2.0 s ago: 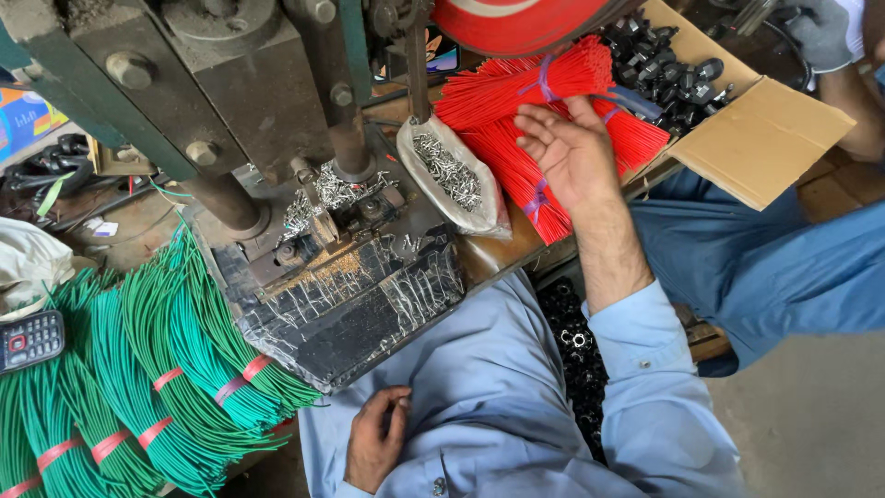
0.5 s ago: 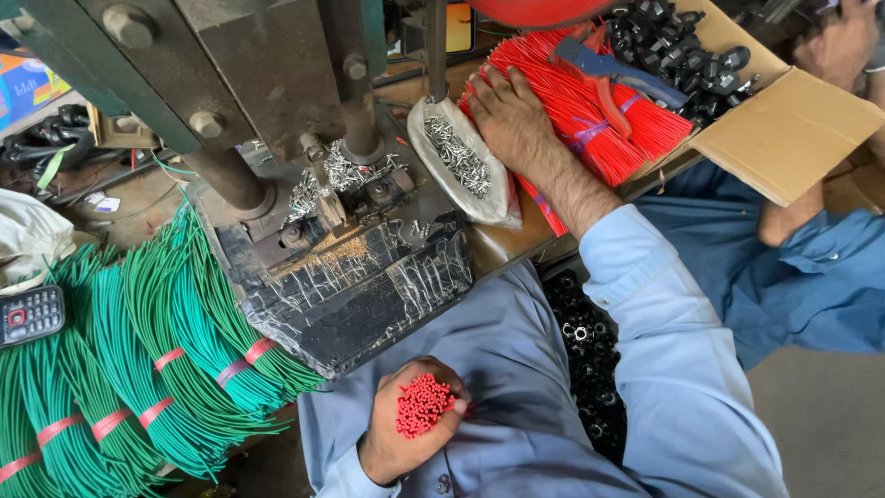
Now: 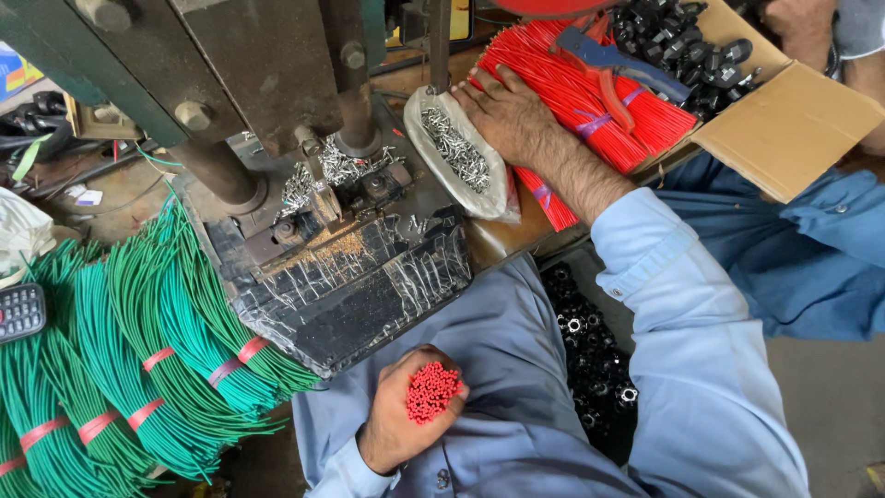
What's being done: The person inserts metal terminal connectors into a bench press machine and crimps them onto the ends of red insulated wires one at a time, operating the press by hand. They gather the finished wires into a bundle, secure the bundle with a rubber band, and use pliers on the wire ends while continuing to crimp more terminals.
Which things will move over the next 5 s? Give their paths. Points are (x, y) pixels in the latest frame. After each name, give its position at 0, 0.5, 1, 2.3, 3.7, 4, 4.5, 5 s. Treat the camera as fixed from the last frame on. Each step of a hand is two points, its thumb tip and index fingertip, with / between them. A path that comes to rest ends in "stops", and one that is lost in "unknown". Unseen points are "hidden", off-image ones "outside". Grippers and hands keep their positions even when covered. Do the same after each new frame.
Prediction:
red wire bundle with purple tie: (431, 393) (419, 385) (422, 376) (412, 374) (405, 434) (370, 355) (401, 392) (397, 411)
left hand: (463, 390)/(450, 374) (455, 383)/(436, 365) (471, 392)/(453, 364) (459, 385)/(438, 343) (440, 485)/(436, 445) (410, 347)/(399, 330) (412, 374)/(403, 356) (410, 398)/(396, 366)
right hand: (468, 124)/(449, 82) (500, 110)/(484, 86) (433, 423)/(411, 395) (416, 397)/(410, 377) (428, 478)/(386, 466) (387, 393)/(372, 350) (422, 435)/(400, 424) (433, 457)/(398, 450)

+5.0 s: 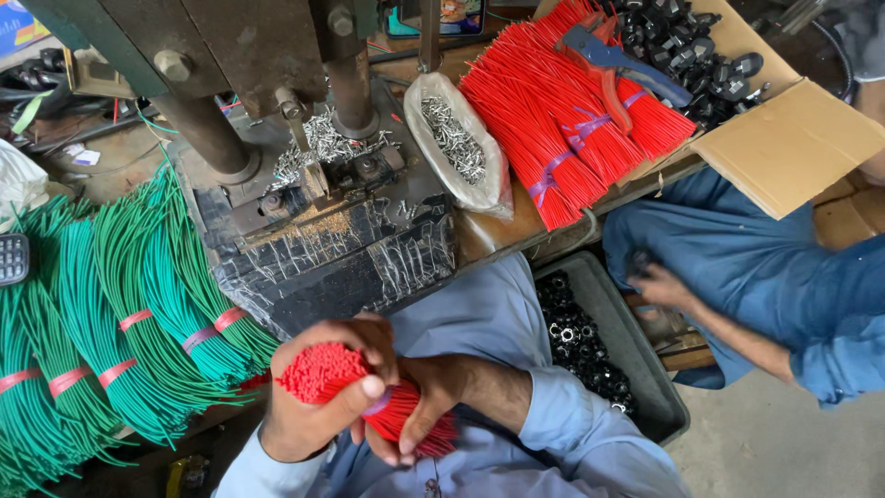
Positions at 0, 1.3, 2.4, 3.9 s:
red wire bundle with purple tie: (371, 396) (353, 357) (381, 341) (374, 346)
blue and red wire stripper pliers: (619, 69) (616, 54) (365, 306) (386, 283)
left hand: (382, 381)/(371, 348) (390, 362)/(381, 339) (413, 343)/(410, 315) (422, 335)/(414, 292)
right hand: (404, 446)/(371, 437) (619, 80)/(643, 49) (450, 313)/(413, 276) (446, 304)/(409, 286)

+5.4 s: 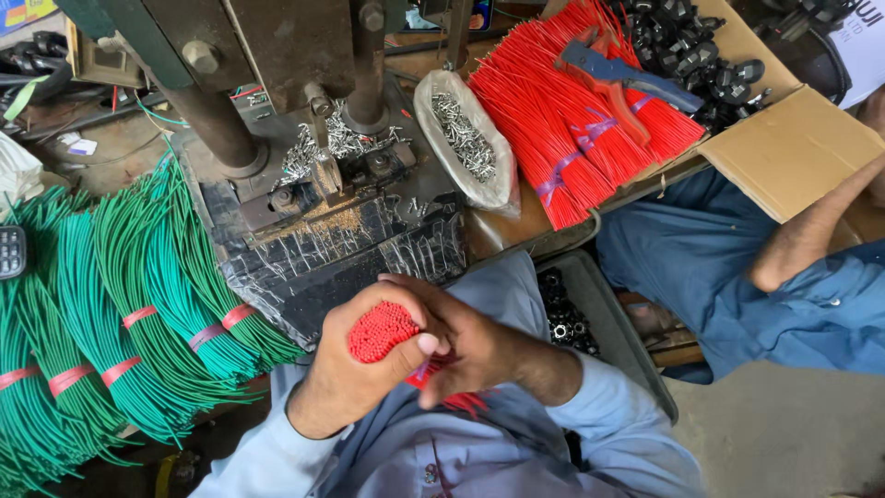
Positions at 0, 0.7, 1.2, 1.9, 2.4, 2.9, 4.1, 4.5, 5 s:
red wire bundle with purple tie: (404, 353) (385, 429) (393, 440) (331, 395) (328, 365) (352, 357) (361, 371) (379, 334) (359, 345)
blue and red wire stripper pliers: (622, 80) (622, 80) (622, 80) (622, 80) (622, 80) (622, 80) (628, 68) (500, 243) (381, 266)
left hand: (431, 345)/(419, 327) (437, 416)/(421, 392) (440, 443)/(426, 420) (346, 381)/(315, 363) (316, 334)/(251, 298) (377, 356)/(365, 305) (399, 380)/(398, 346) (422, 322)/(404, 297) (404, 326)/(397, 295)
right hand: (438, 400)/(392, 278) (425, 447)/(345, 384) (433, 449)/(360, 415) (356, 423)/(349, 392) (355, 399)/(345, 363) (411, 384)/(391, 357) (631, 102)/(651, 48) (531, 297)/(525, 211) (442, 286)/(411, 239)

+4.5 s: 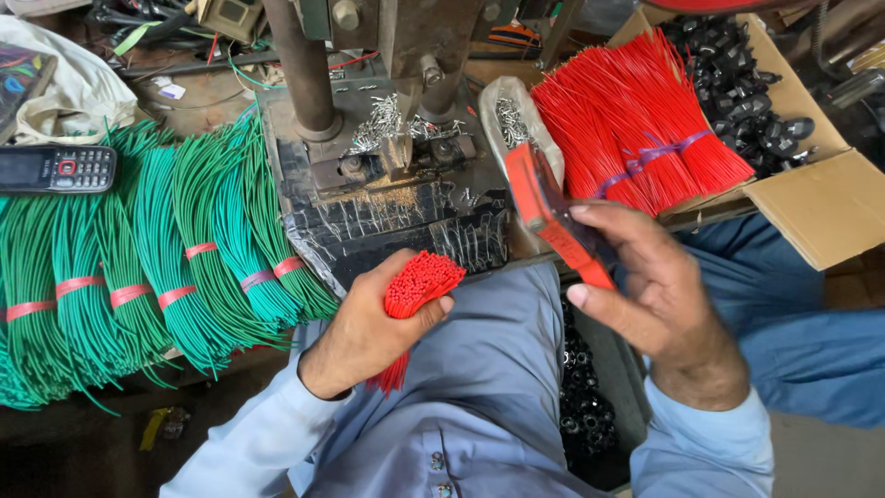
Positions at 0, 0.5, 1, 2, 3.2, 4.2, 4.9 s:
red wire bundle with purple tie: (408, 311) (388, 318) (396, 324) (390, 340) (402, 329) (410, 332) (394, 312)
blue and red wire stripper pliers: (564, 228) (457, 226) (430, 262) (446, 263) (442, 266) (446, 275) (684, 94)
left hand: (451, 307)/(437, 282) (434, 308)/(431, 278) (440, 324)/(437, 286) (439, 306)/(430, 282) (446, 309)/(446, 277) (445, 331)/(445, 303) (439, 321)/(425, 302)
right hand: (564, 299)/(573, 217) (481, 274)/(461, 223) (464, 293)/(430, 258) (477, 292)/(455, 260) (481, 299)/(456, 272) (476, 308)/(454, 289) (664, 137)/(674, 106)

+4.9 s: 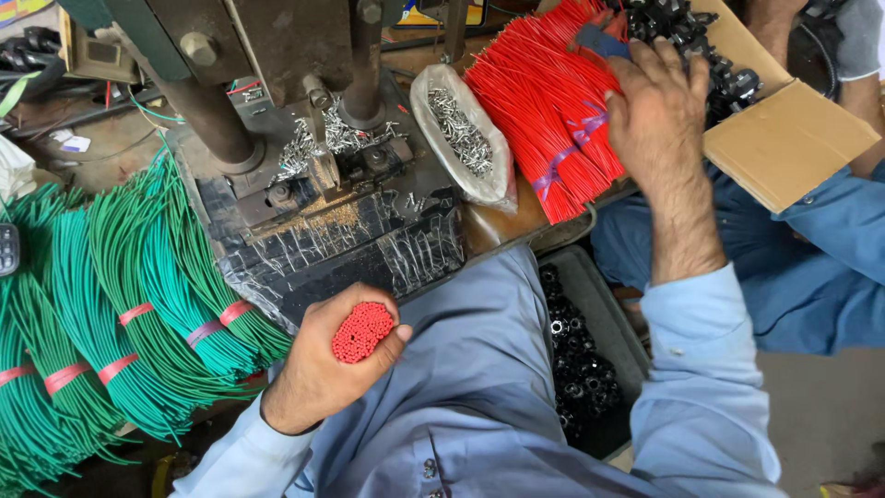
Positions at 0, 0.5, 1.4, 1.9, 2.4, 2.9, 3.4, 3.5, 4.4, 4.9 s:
red wire bundle with purple tie: (362, 333) (342, 362) (189, 330) (210, 300) (213, 310) (205, 324) (193, 320) (195, 321) (184, 230) (186, 249)
left hand: (411, 333)/(393, 317) (320, 322)/(306, 318) outside (335, 274)/(317, 196) (334, 260)/(305, 222) (318, 267)/(297, 263) (305, 254)/(281, 240) (304, 248)/(273, 230) (282, 187)/(207, 121) (376, 204)/(353, 206)
right hand: (611, 98)/(615, 64) (401, 412)/(381, 377) (357, 294)/(319, 270) (351, 296)/(328, 265) (308, 270)/(308, 197) (297, 243)/(266, 242) (271, 212)/(254, 232) (262, 211)/(244, 219) (469, 244)/(440, 229) (491, 199)/(494, 180)

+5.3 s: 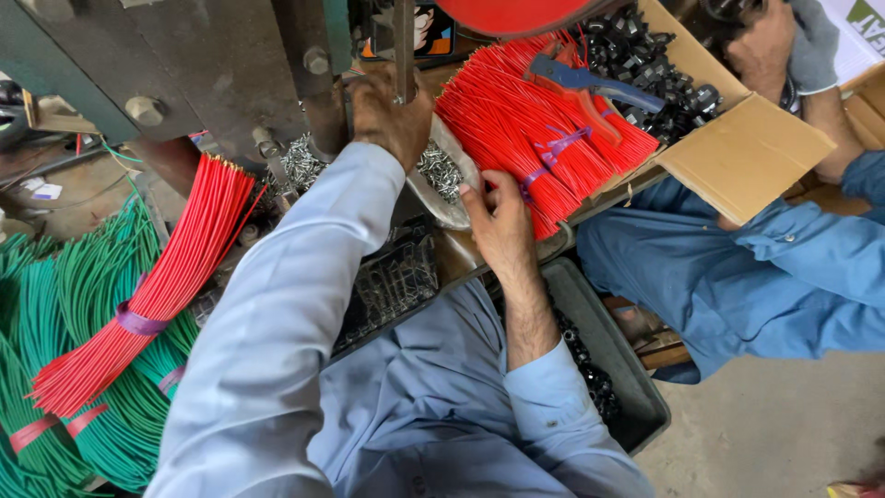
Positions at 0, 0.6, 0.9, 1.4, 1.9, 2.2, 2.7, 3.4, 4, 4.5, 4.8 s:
plastic bag of metal terminals: (442, 173) (473, 184) (471, 185) (472, 180) (478, 176) (483, 172) (470, 188) (467, 195) (468, 188) (481, 179) (479, 173)
left hand: (421, 102)/(413, 85) (422, 131)/(419, 126) (410, 132)/(409, 119) (414, 145)/(433, 116) (431, 97)/(417, 103) (438, 85)/(444, 92) (468, 112)/(448, 108) (436, 109)/(430, 87) (430, 132)/(427, 122) (458, 114)/(457, 105) (437, 77)/(452, 85)
right hand: (465, 193)/(480, 181) (534, 185)/(533, 182) (527, 206)/(544, 201) (533, 211)/(521, 219) (536, 213)/(532, 202) (547, 213)/(536, 197) (511, 203)/(513, 194) (532, 207)/(530, 193) (491, 225)/(483, 240) (525, 221)/(519, 212) (526, 219)/(518, 205)

